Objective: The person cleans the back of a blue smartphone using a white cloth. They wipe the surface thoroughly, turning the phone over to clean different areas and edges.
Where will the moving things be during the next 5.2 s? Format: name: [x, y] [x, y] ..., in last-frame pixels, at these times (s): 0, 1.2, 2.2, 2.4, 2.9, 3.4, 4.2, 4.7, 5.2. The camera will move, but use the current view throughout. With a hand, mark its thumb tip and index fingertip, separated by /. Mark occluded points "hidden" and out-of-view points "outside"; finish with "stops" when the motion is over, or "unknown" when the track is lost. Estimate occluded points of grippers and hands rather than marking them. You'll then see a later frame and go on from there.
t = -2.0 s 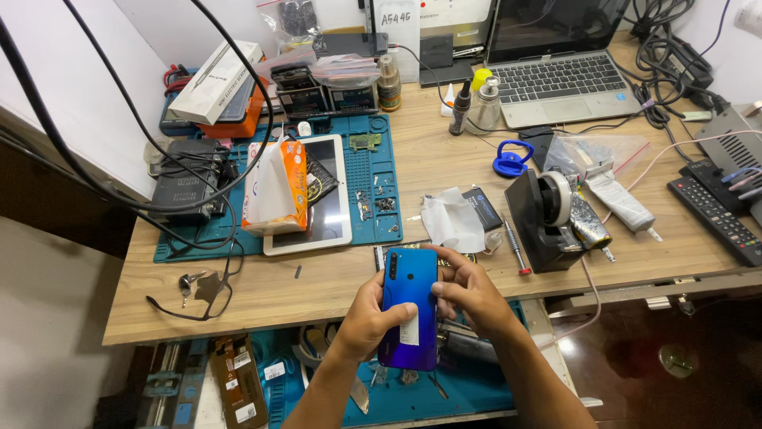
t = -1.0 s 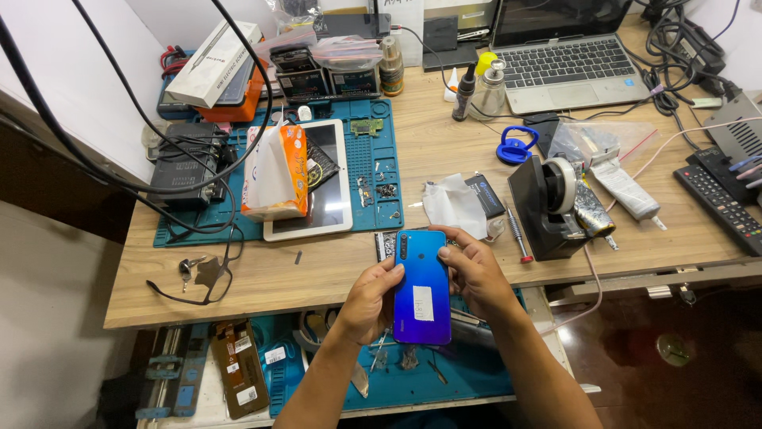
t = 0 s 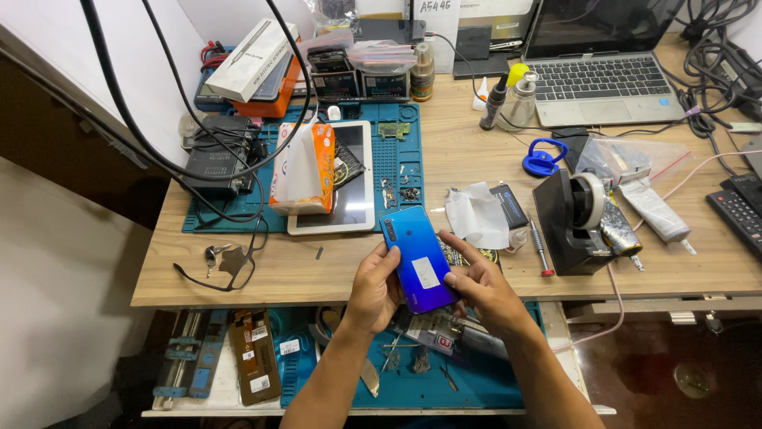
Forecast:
blue smartphone: [419, 260] [411, 250] [432, 311] [431, 317] [428, 317] [424, 336] [393, 250] [382, 255] [369, 255]
white cloth: [477, 216] [477, 216] [477, 216] [477, 216] [477, 216] [477, 216] [477, 216] [472, 224] [451, 232]
left hand: [397, 247]/[411, 237] [391, 248]/[399, 234] [431, 294]/[441, 289] [432, 295]/[435, 298] [432, 285]/[442, 282] [433, 303]/[448, 304] [399, 251]/[390, 227] [386, 253]/[385, 229] [372, 253]/[373, 229]
right hand: [446, 279]/[440, 232] [436, 274]/[437, 248] [466, 266]/[463, 270] [462, 271]/[453, 276] [458, 268]/[455, 276] [453, 281]/[447, 289] [438, 274]/[435, 271] [436, 194]/[466, 192] [429, 202]/[418, 191]

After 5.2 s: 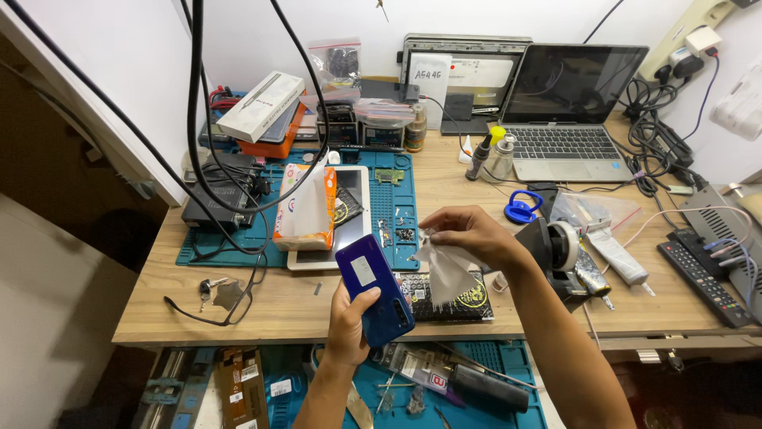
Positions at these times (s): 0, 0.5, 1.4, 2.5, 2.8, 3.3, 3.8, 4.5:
blue smartphone: [374, 290] [385, 296] [397, 301] [392, 298] [395, 298] [389, 293] [392, 295] [400, 298]
white cloth: [448, 269] [464, 317] [459, 351] [419, 312] [419, 311] [433, 330] [453, 362] [422, 315]
left hand: [378, 287]/[376, 265] [387, 294]/[388, 269] [407, 300]/[397, 273] [404, 295]/[385, 270] [406, 296]/[388, 272] [397, 288]/[383, 268] [402, 290]/[389, 270] [411, 299]/[397, 275]
right hand: [430, 241]/[419, 230] [451, 293]/[455, 282] [432, 321]/[435, 315] [427, 312]/[422, 308] [432, 312]/[424, 307] [438, 337]/[434, 330] [433, 326]/[431, 320] [436, 309]/[428, 317]

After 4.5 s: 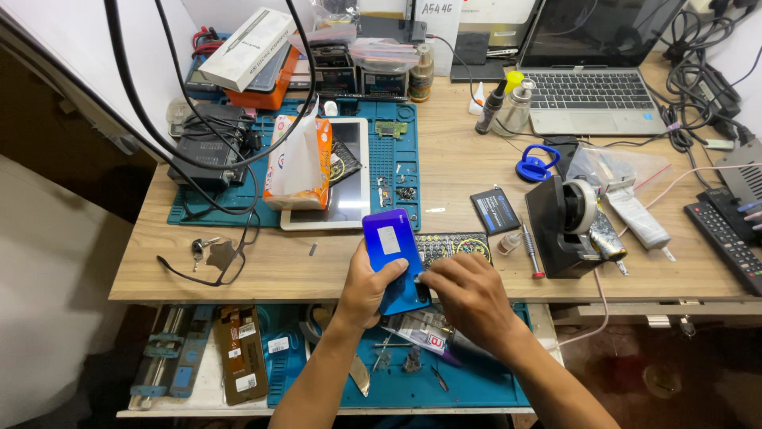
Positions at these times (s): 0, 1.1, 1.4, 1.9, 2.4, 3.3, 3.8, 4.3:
blue smartphone: [396, 262] [400, 267] [404, 269] [404, 270] [401, 267] [385, 251] stops
white cloth: [419, 280] hidden hidden hidden hidden [463, 322] [445, 320] [431, 304]
left hand: [408, 263]/[394, 237] [413, 270]/[401, 243] [417, 271]/[406, 242] [415, 272]/[406, 243] [413, 268]/[402, 240] [391, 246]/[375, 217] [374, 239]/[409, 228] [370, 244]/[396, 227]
right hand: [433, 275]/[425, 282] [434, 273]/[430, 284] [429, 277]/[428, 287] [429, 280]/[426, 290] [432, 282]/[428, 289] [458, 290]/[459, 282] [441, 290]/[438, 282] [433, 292]/[430, 288]

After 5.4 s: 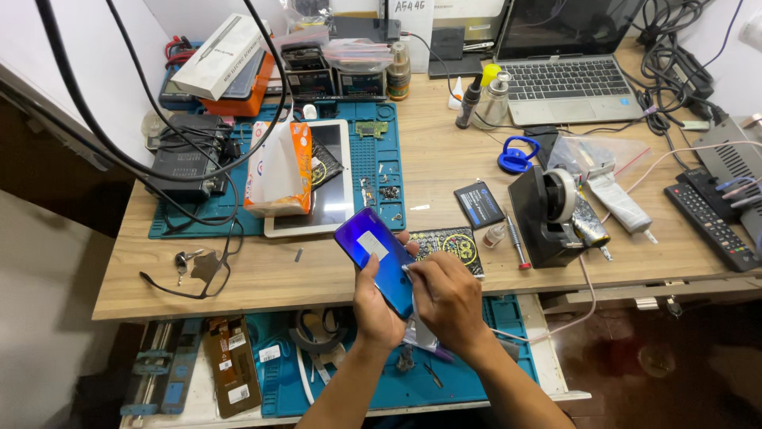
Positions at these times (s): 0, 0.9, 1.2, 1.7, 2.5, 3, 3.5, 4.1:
white cloth: [420, 319] [443, 339] [426, 326] [431, 334] [435, 337] [408, 304] [428, 315] [431, 319]
left hand: [379, 258]/[390, 237] [367, 249]/[396, 234] [380, 256]/[400, 240] [375, 252]/[403, 236] [369, 247]/[400, 234] [371, 247]/[406, 234] stops
right hand: [411, 267]/[411, 270] [429, 288]/[431, 286] [414, 270]/[413, 274] [418, 277]/[420, 280] [420, 286]/[421, 289] [407, 286]/[407, 286] [408, 265]/[408, 269] [413, 268]/[408, 271]

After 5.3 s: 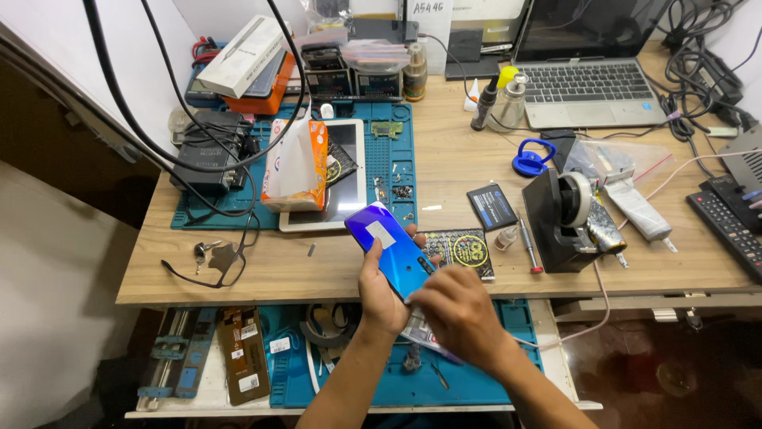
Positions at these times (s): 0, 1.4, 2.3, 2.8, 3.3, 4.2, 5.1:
blue smartphone: [391, 254] [391, 255] [422, 251] [441, 258] [438, 262] [412, 265] [411, 263]
white cloth: [416, 319] [428, 328] [515, 328] [517, 327] [551, 324] [538, 122] [537, 119]
left hand: [376, 239]/[413, 229] [381, 243]/[407, 229] [426, 256]/[435, 242] [447, 263]/[455, 233] [444, 290]/[450, 249] [405, 292]/[397, 246] [405, 289]/[395, 243]
right hand: [415, 297]/[413, 300] [414, 287]/[411, 290] [518, 289]/[514, 281] [522, 287]/[522, 276] [558, 277]/[542, 272] [531, 79]/[524, 76] [532, 82]/[522, 79]

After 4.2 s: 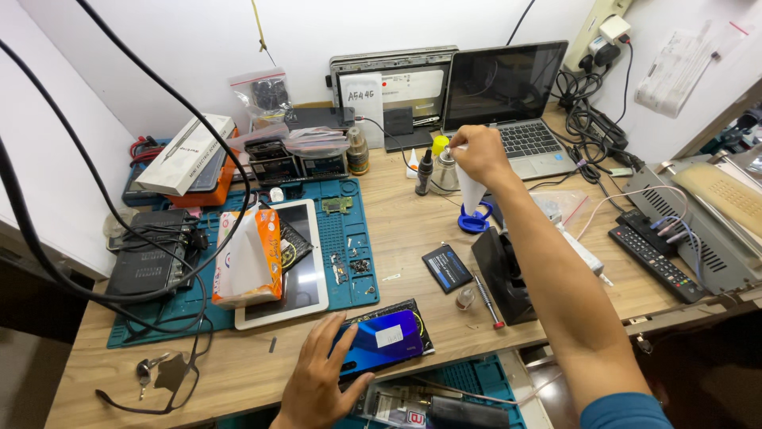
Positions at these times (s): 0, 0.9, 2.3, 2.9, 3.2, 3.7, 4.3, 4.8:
white cloth: [469, 185] [469, 180] [420, 376] [421, 378] [424, 372] [418, 363] stops
flat black package with yellow print: [387, 335] [387, 335] [365, 339] [359, 330] stops
right hand: [456, 150]/[449, 148] [458, 149]/[449, 147] [406, 335]/[403, 329] [404, 332]/[396, 324] [406, 326]/[400, 320] [405, 319]/[401, 313] [417, 331]/[398, 323] [413, 318]/[404, 311]

